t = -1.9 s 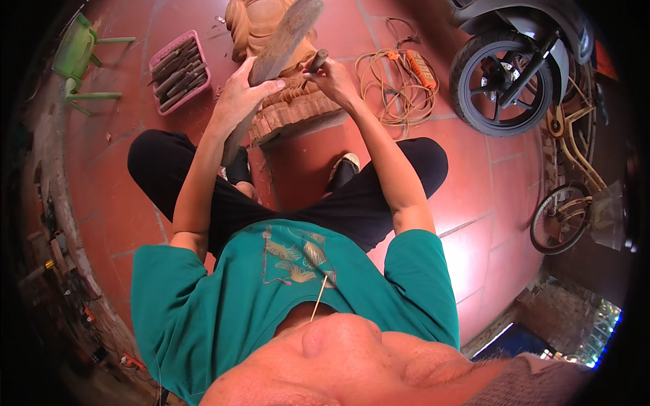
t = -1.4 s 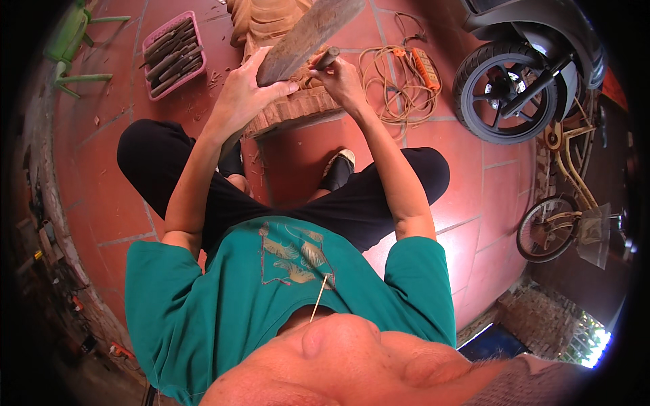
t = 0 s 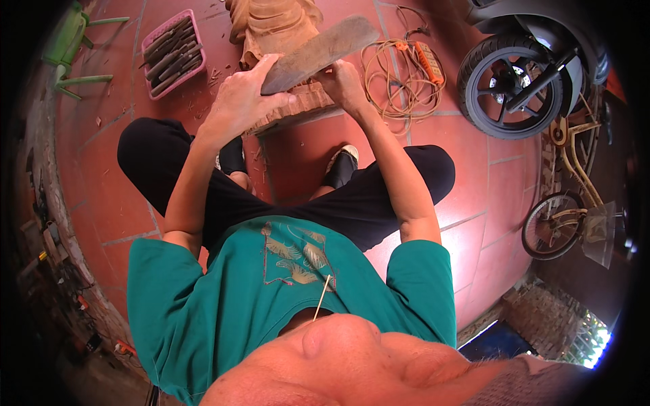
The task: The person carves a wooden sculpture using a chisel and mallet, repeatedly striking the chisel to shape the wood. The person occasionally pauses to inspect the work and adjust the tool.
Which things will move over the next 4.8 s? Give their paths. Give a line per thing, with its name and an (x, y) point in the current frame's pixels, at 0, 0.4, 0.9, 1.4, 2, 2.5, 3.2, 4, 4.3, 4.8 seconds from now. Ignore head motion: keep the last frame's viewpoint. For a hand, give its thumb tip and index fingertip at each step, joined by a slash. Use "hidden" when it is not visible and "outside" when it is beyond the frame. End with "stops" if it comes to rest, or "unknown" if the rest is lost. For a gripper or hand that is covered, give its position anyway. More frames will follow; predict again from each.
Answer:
long flat wooden mallet: (284, 73) (278, 70) (259, 62) (265, 61) (268, 67) (274, 77) (264, 66) (270, 73) (271, 68) (266, 64)
left hand: (289, 97)/(274, 57) (281, 92)/(266, 53) (272, 82)/(252, 45) (273, 83)/(258, 46) (282, 93)/(265, 50) (283, 101)/(271, 59) (277, 89)/(258, 49) (279, 96)/(262, 54) (281, 92)/(263, 51) (274, 88)/(257, 49)
right hand: (308, 73)/(314, 69) (314, 68)/(317, 60) (309, 61)/(313, 53) (305, 66)/(310, 57) (306, 74)/(309, 66) (307, 74)/(308, 67) (308, 63)/(314, 55) (302, 65)/(312, 56) (301, 65)/(312, 57) (306, 59)/(316, 52)

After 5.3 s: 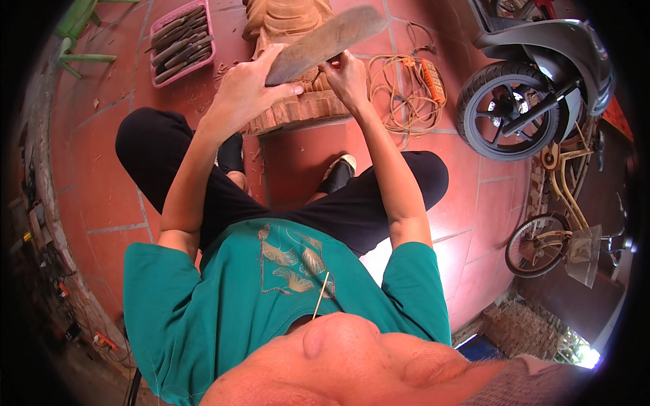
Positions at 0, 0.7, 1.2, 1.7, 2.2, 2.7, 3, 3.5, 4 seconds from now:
long flat wooden mallet: (288, 64) (281, 58) (280, 59) (285, 67) (284, 65) (280, 61) (281, 61) (286, 67) (276, 60)
left hand: (299, 89)/(282, 47) (289, 83)/(273, 42) (289, 83)/(272, 43) (294, 94)/(278, 53) (293, 90)/(275, 49) (290, 86)/(273, 44) (294, 86)/(275, 45) (300, 95)/(282, 49) (287, 83)/(269, 42)
right hand: (317, 61)/(328, 53) (323, 65)/(328, 59) (317, 67)/(320, 59) (312, 66)/(321, 58) (317, 69)/(321, 62) (318, 74)/(320, 64) (316, 75)/(319, 66) (315, 77)/(319, 70) (322, 79)/(323, 72)

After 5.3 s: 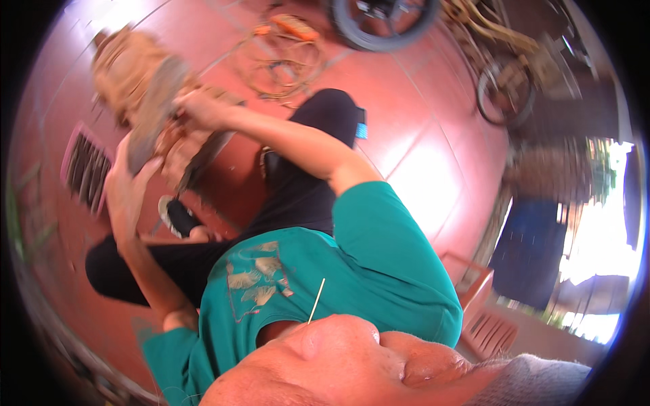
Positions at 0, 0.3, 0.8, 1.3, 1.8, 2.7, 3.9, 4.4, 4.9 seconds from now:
long flat wooden mallet: (145, 132) (136, 122) (114, 115) (119, 128) (125, 128) (125, 130) (131, 133) (127, 127) (132, 128)
narrow chisel with dark handle: (177, 108) (162, 114) (173, 107) (181, 94) (181, 95) (179, 96) (184, 95) (178, 94) (176, 99)
left hand: (154, 158)/(134, 131) (145, 150)/(133, 127) (128, 134)/(107, 106) (131, 143)/(110, 120) (142, 142)/(118, 115) (143, 144)/(120, 116) stops
right hand: (184, 127)/(178, 116) (174, 131)/(170, 121) (169, 125)/(172, 116) (173, 114)/(180, 105) (172, 114)/(182, 104) (172, 112)/(179, 102) (175, 110)/(179, 100) (169, 109)/(176, 100) (168, 109)/(171, 100)

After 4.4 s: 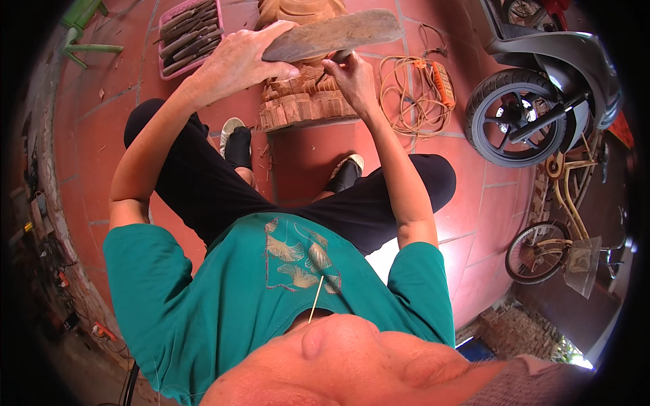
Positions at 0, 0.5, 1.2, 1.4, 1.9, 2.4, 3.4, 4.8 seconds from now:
long flat wooden mallet: (291, 45) (291, 48) (290, 38) (288, 44) (284, 40) (278, 32) (268, 28) (249, 51)
narrow chisel with dark handle: (338, 58) (333, 59) (340, 52) (338, 54) (344, 53) (332, 51) (346, 63) (333, 92)
left hand: (293, 72)/(292, 25) (286, 74)/(291, 28) (293, 65)/(291, 16) (286, 67)/(286, 25) (281, 62)/(283, 20) (279, 57)/(276, 15) (281, 43)/(275, 14) (285, 24)/(287, 20)
right hand: (322, 61)/(331, 59) (320, 61)/(328, 56) (326, 56)/(334, 54) (326, 56)/(333, 54) (330, 57)/(336, 54) (316, 58)/(327, 55) (336, 63)/(339, 57) (320, 91)/(325, 85)

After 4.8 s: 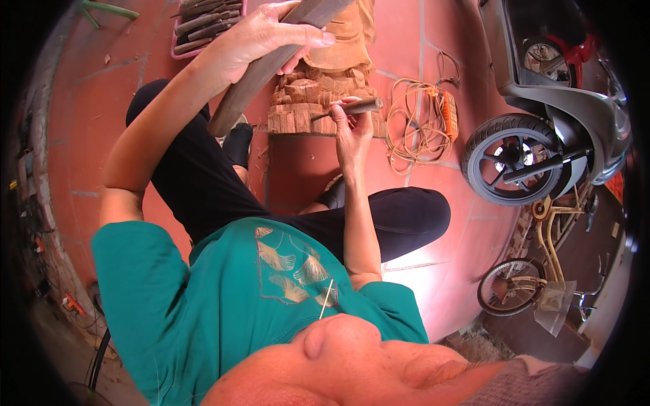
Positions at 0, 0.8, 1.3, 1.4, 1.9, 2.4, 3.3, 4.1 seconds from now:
long flat wooden mallet: (279, 53) (336, 63) (337, 68) stops
narrow chisel with dark handle: (348, 109) (327, 106) hidden hidden hidden hidden hidden hidden
thin wooden toothpick: (326, 299) (326, 299) (326, 299) (324, 309) (369, 331) (369, 329) (370, 327) hidden
left hand: (327, 34)/(326, 28) (338, 98)/(343, 64) (338, 102)/(340, 76) stops
right hand: (335, 106)/(342, 100) (310, 110)/(322, 103) (358, 232)/(356, 190) (331, 317)/(316, 282) (355, 331)/(357, 335) (355, 354)/(368, 356) (350, 318)/(357, 322) (344, 341)/(350, 337)

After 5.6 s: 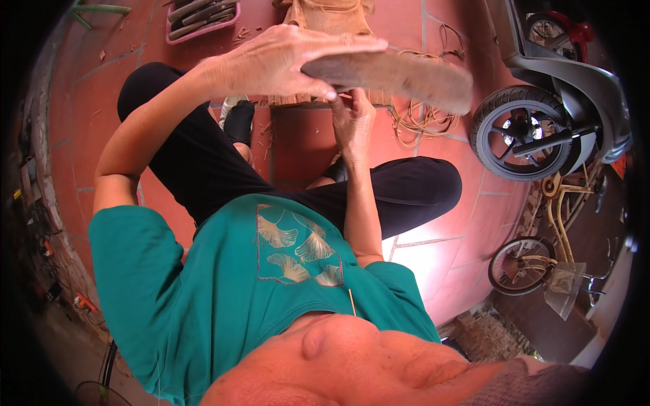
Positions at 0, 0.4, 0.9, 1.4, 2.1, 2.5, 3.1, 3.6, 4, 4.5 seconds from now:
long flat wooden mallet: (340, 71) (334, 67) (220, 27) (117, 21) (95, 19) (95, 10) (126, 10) (178, 5) outside (346, 31)
narrow chisel with dark handle: (343, 94) (341, 88) (368, 82) (315, 35) (217, 10) hidden hidden hidden hidden hidden
wide flat chisel with dark handle: hidden hidden hidden hidden hidden (222, 4) outside (383, 76) (366, 94) (350, 90)
left hand: (331, 86)/(383, 37) (316, 92)/(371, 47) outside unknown
right hand: (327, 93)/(335, 82) (324, 87)/(335, 82) (364, 77)/(370, 72) (303, 39)/(310, 25) (214, 20)/(206, 17) (216, 12)/(216, 9) outside (369, 70)/(378, 63) (352, 90)/(364, 84) (334, 87)/(347, 81)

